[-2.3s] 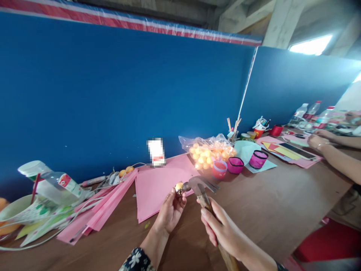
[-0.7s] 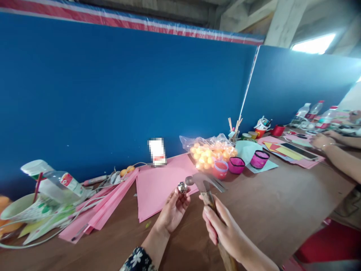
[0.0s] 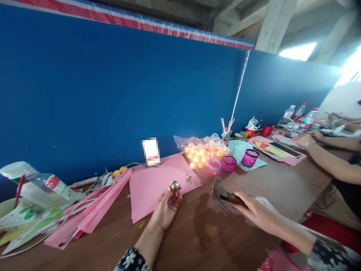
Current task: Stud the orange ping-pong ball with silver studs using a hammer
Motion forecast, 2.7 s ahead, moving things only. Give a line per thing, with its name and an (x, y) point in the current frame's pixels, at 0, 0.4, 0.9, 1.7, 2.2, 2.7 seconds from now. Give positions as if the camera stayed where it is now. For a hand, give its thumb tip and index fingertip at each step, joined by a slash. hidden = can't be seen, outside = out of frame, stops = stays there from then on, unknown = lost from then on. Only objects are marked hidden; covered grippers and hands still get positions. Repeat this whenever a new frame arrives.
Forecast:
claw hammer with wooden handle: (240, 201) (253, 197) (254, 195) (260, 196) stops
right hand: (237, 203)/(233, 198) (249, 199)/(244, 193) (248, 195)/(243, 191) (193, 185)/(189, 179) (187, 182)/(185, 172) (189, 180)/(186, 177)

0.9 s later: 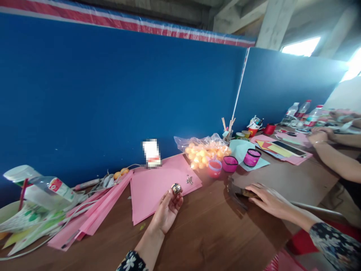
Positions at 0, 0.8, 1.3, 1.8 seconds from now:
right hand: (251, 196)/(246, 192) (194, 186)/(189, 180) (188, 183)/(186, 173) (190, 181)/(186, 178)

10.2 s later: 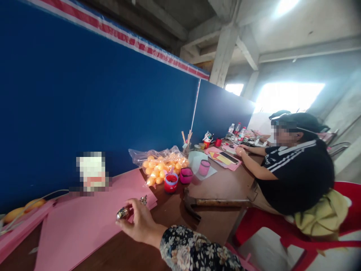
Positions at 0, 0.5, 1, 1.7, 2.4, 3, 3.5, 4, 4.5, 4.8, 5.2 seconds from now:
studded orange ping-pong ball: (123, 215) (125, 215) (124, 215) (122, 215) (114, 222) (115, 224) (117, 224) stops
right hand: (118, 225)/(125, 205) (121, 220)/(124, 207) (121, 219)/(124, 207) (122, 219)/(123, 207) (123, 226)/(116, 216) (125, 229)/(115, 219) (127, 229)/(116, 219) (150, 194)/(146, 190) (149, 199)/(145, 199) (147, 200)/(145, 202) (142, 205)/(139, 208)

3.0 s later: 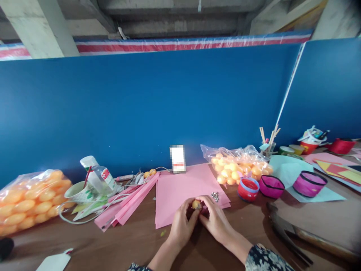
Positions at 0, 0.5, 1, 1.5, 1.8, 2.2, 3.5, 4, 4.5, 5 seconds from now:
right hand: (203, 214)/(196, 201) (204, 215)/(196, 201) (224, 191)/(219, 186) (221, 195)/(217, 194) (220, 196)/(218, 197) (216, 199)/(213, 200) (212, 198)/(210, 199) (218, 197)/(214, 198) (221, 194)/(215, 191) (222, 194)/(216, 194)

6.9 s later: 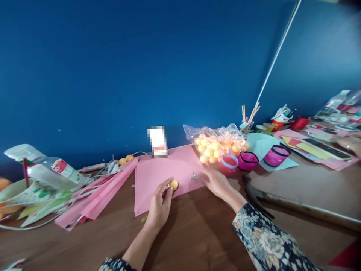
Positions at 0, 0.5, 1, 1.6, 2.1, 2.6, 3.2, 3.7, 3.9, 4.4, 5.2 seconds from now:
right hand: (202, 178)/(199, 176) (202, 176)/(199, 175) (201, 178)/(199, 179) (193, 181)/(192, 182) (187, 190)/(184, 191) (179, 200)/(177, 198) (183, 186)/(182, 189) (182, 186)/(183, 187) (182, 186)/(182, 188) (181, 186)/(181, 190) (180, 187)/(180, 191)

